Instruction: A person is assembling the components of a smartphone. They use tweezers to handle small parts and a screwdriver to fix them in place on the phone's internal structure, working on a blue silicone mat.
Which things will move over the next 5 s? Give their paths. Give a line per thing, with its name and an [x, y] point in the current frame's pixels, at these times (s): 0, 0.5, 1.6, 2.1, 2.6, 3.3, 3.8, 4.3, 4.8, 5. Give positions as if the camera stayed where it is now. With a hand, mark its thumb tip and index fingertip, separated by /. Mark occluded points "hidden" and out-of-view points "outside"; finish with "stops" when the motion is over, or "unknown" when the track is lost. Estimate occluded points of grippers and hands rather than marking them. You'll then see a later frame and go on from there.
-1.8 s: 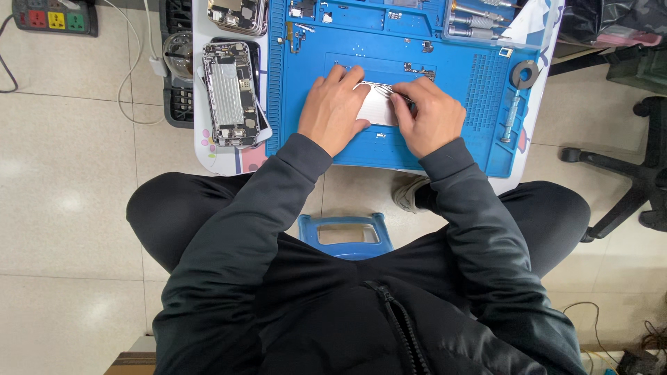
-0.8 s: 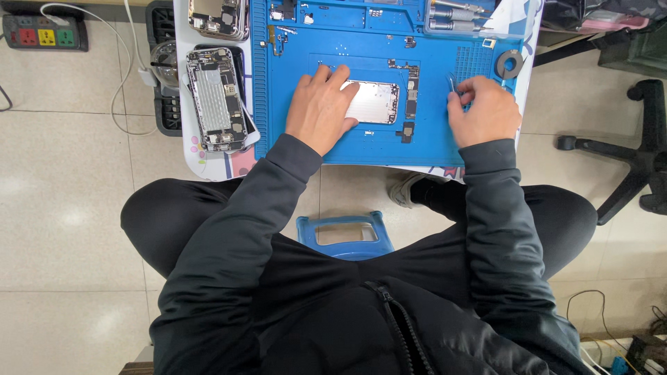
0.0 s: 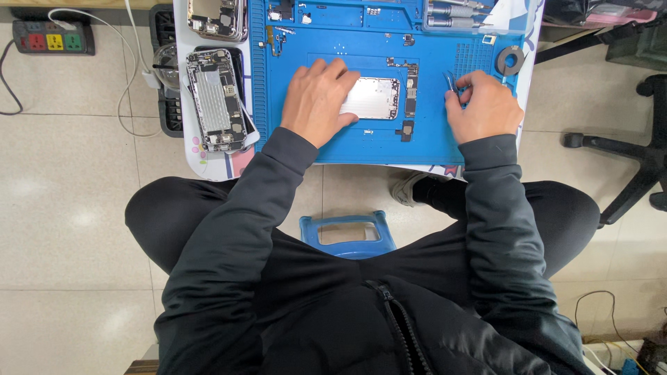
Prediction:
curved metal tweezers: [454, 89] [453, 89] [447, 89] [407, 54] [315, 7] [336, 16] [429, 106] [416, 124] [449, 93] [459, 86]
tiny metal phone part: hidden hidden hidden hidden hidden [304, 10] [405, 89] [391, 105] [388, 99] [390, 99]
left hand: [354, 116]/[352, 79] [339, 79]/[344, 69] [334, 60]/[327, 62] [288, 20]/[284, 27] [264, 4]/[264, 9] [275, 13]/[279, 12] [372, 100]/[375, 78] [390, 111]/[395, 97] [382, 101]/[389, 90] [384, 102]/[391, 92]
right hand: [451, 91]/[458, 88] [446, 92]/[459, 89] [447, 93]/[456, 93] [396, 53]/[399, 42] [310, 6]/outside [331, 14]/[330, 16] [422, 103]/[421, 96] [411, 118]/[409, 115] [446, 89]/[446, 84] [457, 86]/[462, 82]

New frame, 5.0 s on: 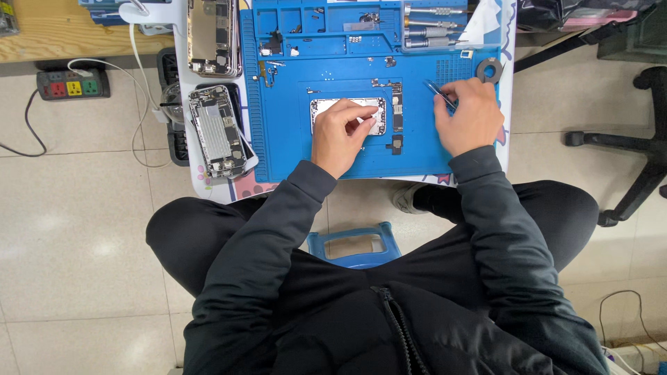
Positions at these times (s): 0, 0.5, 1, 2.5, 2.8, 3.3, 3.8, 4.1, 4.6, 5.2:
curved metal tweezers: [443, 97] [443, 99] [444, 102] [444, 102] [442, 100] [440, 97] [438, 95] [436, 95] [435, 95] [404, 110]
left hand: [371, 118]/[376, 108] [374, 125]/[378, 118] [378, 132]/[377, 124] [366, 129]/[374, 128] [365, 131]/[372, 131] [369, 130]/[377, 129] [365, 129]/[379, 129] [360, 128]/[382, 127] [365, 130]/[379, 130] [368, 131]/[374, 131]
right hand: [441, 97]/[445, 93] [412, 102]/[406, 102] [386, 123]/[381, 123] [381, 120]/[379, 118] [394, 115]/[391, 113] [401, 114]/[399, 110] [432, 96]/[445, 88] [433, 99]/[441, 92] [434, 101]/[440, 96] [408, 109]/[403, 107]

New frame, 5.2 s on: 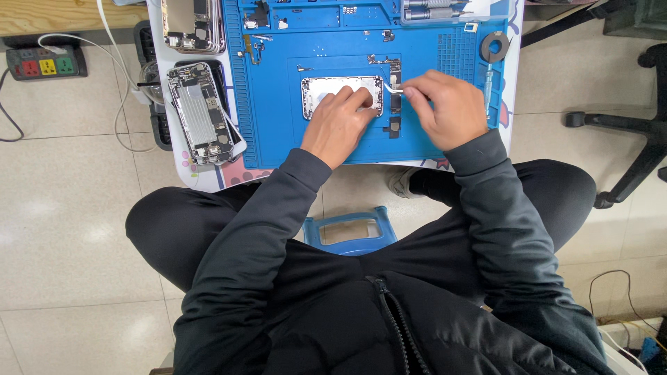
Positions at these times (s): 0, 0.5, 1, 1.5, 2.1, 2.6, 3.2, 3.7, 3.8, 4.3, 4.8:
curved metal tweezers: [403, 91] [407, 103] stops
right hand: [408, 89]/[402, 86] [404, 107]/[402, 97] [396, 107]/[396, 102] stops

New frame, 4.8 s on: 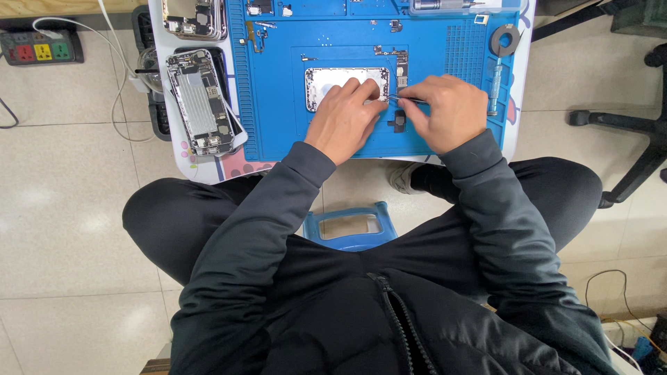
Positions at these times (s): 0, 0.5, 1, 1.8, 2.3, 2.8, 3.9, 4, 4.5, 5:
curved metal tweezers: [411, 99] [411, 100] [397, 100] [396, 97] [405, 100] stops

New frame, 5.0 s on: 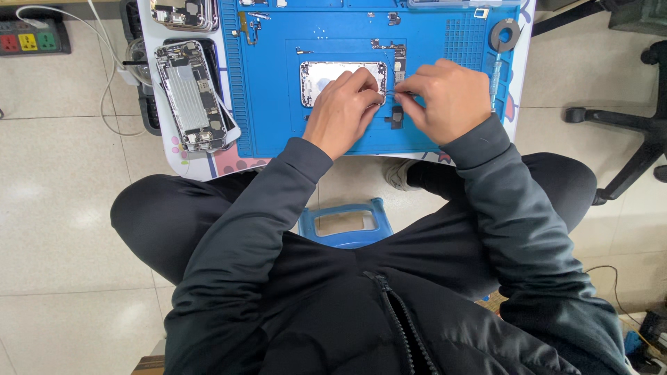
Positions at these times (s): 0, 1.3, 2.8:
left hand: [378, 101]/[378, 101] [379, 100]/[377, 94] [382, 92]/[384, 81]

